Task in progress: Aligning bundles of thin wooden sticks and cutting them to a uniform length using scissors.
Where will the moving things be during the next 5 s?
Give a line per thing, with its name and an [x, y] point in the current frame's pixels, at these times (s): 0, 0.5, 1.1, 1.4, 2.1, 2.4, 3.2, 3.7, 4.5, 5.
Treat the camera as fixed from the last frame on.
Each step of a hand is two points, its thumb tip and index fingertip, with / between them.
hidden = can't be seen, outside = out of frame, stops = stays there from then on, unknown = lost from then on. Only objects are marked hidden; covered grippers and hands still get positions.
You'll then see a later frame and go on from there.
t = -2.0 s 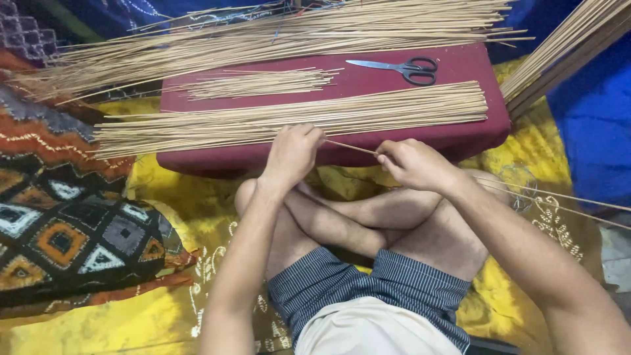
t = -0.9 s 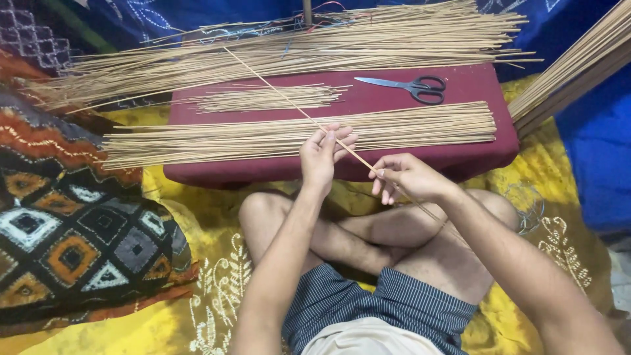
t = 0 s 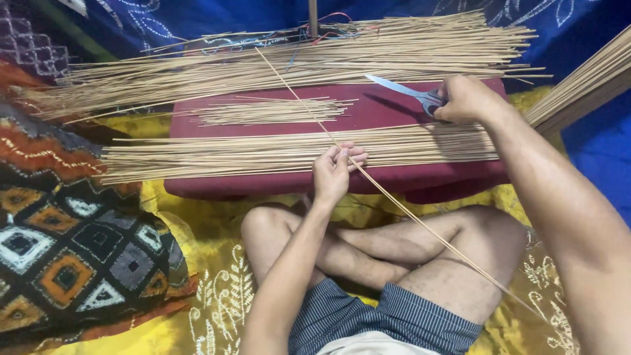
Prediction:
black-handled scissors: [420, 96] [400, 134] [378, 136] [380, 137] [399, 97] [409, 102] stops
pair of thin wooden sticks: [394, 201] [402, 206] [402, 210] [403, 211] [437, 240] [436, 241] [427, 203] [485, 191] [406, 171] [319, 169]
left hand: [343, 149]/[351, 143] [349, 145]/[358, 139] [350, 150]/[359, 140] [350, 150]/[360, 142] [351, 148]/[358, 141] [348, 148]/[356, 142] [263, 134]/[269, 124] [343, 169]/[345, 162] [342, 172]/[341, 168] [313, 165]/[314, 162]
right hand: [438, 116]/[443, 102] [397, 159]/[436, 146] [386, 156]/[409, 140] [387, 154]/[410, 136] [416, 110]/[420, 105] [428, 117]/[436, 104] [388, 186]/[384, 199] [382, 178]/[377, 178] [407, 176]/[395, 167] [433, 167]/[426, 163]

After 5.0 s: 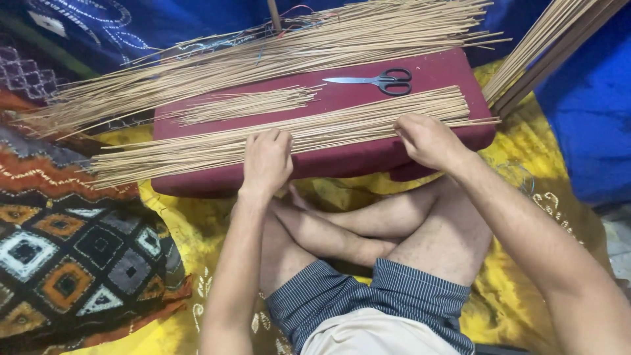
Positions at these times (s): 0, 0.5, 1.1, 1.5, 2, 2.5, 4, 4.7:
pair of thin wooden sticks: [296, 148] [276, 151] hidden hidden hidden hidden hidden hidden
pair of thin wooden sticks: hidden hidden hidden hidden hidden hidden [402, 86] [297, 134]
left hand: [289, 145]/[290, 142] [318, 143]/[326, 138] [345, 122]/[345, 122] [345, 124]/[343, 119] [284, 123]/[285, 120] [270, 122]/[270, 119] [305, 122]/[306, 119] [292, 133]/[296, 126]
right hand: [404, 134]/[398, 131] [399, 132]/[395, 129] [463, 104]/[468, 95] [460, 105]/[464, 98] [440, 90]/[442, 82] [302, 81]/[304, 76] [396, 90]/[397, 90] [438, 109]/[436, 106]

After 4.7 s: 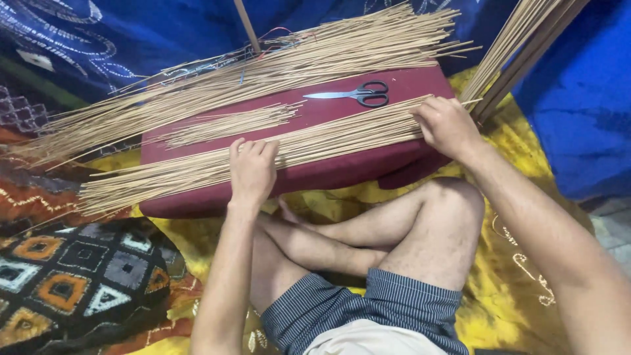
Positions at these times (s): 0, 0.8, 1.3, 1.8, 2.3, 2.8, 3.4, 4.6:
pair of thin wooden sticks: [281, 151] [270, 146] [268, 146] [267, 148] [267, 155] [270, 167] [268, 167] [251, 176]
left hand: [276, 150]/[280, 144] [323, 132]/[328, 130] [326, 132]/[325, 130] [326, 137]/[323, 134] [322, 143]/[321, 139] [326, 156]/[325, 157] [322, 155]/[324, 156] [337, 163]/[339, 164]
right hand: [415, 119]/[413, 116] [437, 108]/[433, 106] [439, 105]/[438, 105] [439, 105]/[440, 102] [443, 111]/[448, 98] [438, 133]/[451, 119] [443, 134]/[450, 122] [361, 161]/[357, 160]

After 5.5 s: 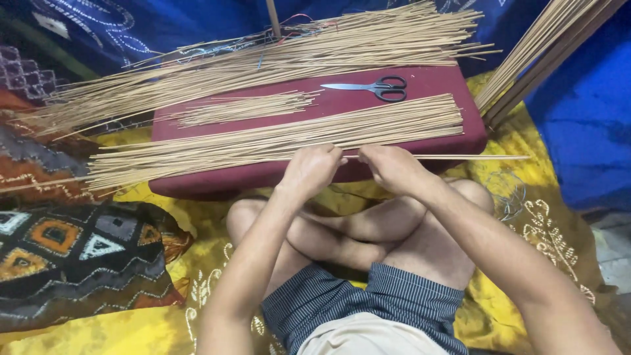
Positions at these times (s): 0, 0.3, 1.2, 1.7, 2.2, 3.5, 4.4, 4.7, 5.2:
black-handled scissors: [374, 88] [374, 88] [374, 88] [374, 88] [374, 88] [373, 84] [371, 88] [350, 105] [325, 109]
pair of thin wooden sticks: [276, 161] [286, 150] [344, 163] [367, 171] [364, 162] [335, 153] [343, 157] stops
left hand: [337, 161]/[335, 159] [298, 154]/[303, 149] [316, 162]/[316, 167] [294, 156]/[301, 156] [320, 148]/[316, 147] [293, 126]/[301, 117] [300, 128]/[309, 121] [303, 126]/[312, 120] [306, 129]/[315, 120]
right hand: [371, 160]/[363, 160] [395, 158]/[391, 158] [351, 166]/[349, 168] [361, 171]/[361, 177] [346, 156]/[343, 163] [397, 90]/[401, 82] [375, 108]/[393, 93] [352, 127]/[379, 112] [344, 114]/[357, 107]

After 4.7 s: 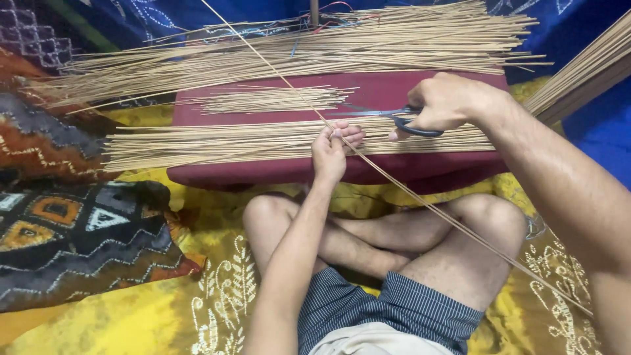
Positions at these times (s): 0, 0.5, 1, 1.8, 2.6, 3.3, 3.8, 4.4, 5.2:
black-handled scissors: [394, 115] [364, 116] [353, 114] [354, 113] [371, 79] [399, 87] stops
pair of thin wooden sticks: [370, 163] [372, 166] [373, 168] [375, 171] [428, 209] [426, 207] [430, 185] [495, 157] [381, 143]
left hand: [334, 130]/[344, 124] [337, 133]/[347, 124] [343, 138]/[349, 126] [342, 140]/[350, 127] [339, 134]/[347, 127] [335, 136]/[342, 127] [292, 110]/[300, 99] [352, 151]/[357, 136] [353, 152]/[354, 146]
right hand: [395, 139]/[424, 125] [385, 123]/[398, 117] [368, 122]/[396, 110] [374, 117]/[390, 106] [390, 89]/[398, 77] [410, 89]/[414, 82] [391, 161]/[383, 172] [387, 155]/[376, 152] [392, 151]/[382, 144]

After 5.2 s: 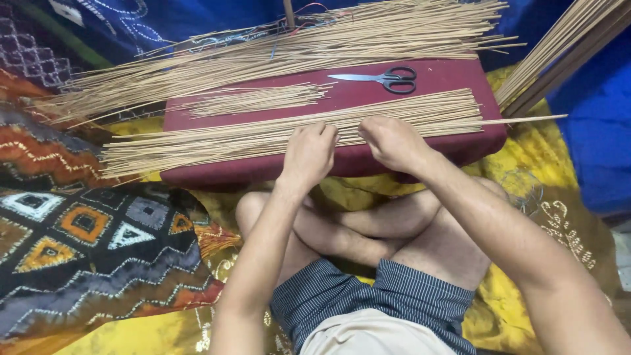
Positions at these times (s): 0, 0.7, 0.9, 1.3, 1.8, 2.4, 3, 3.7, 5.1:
pair of thin wooden sticks: [360, 130] [277, 142] [282, 138] hidden hidden hidden hidden hidden hidden
short wooden stick offcut: hidden hidden hidden hidden hidden hidden hidden [209, 81] [257, 71]
left hand: [334, 141]/[334, 135] [329, 133]/[330, 130] [316, 127]/[315, 129] [347, 116]/[344, 118] [341, 116]/[339, 112] [314, 121]/[313, 109] [262, 121]/[260, 115] [256, 114]/[255, 114] [256, 117]/[255, 119]
right hand: [371, 136]/[362, 131] [386, 130]/[386, 130] [425, 119]/[424, 120] [482, 102]/[486, 93] [477, 100]/[478, 92] [463, 113]/[490, 90] [301, 108]/[300, 95] [241, 84]/[244, 84] [292, 83]/[291, 78]

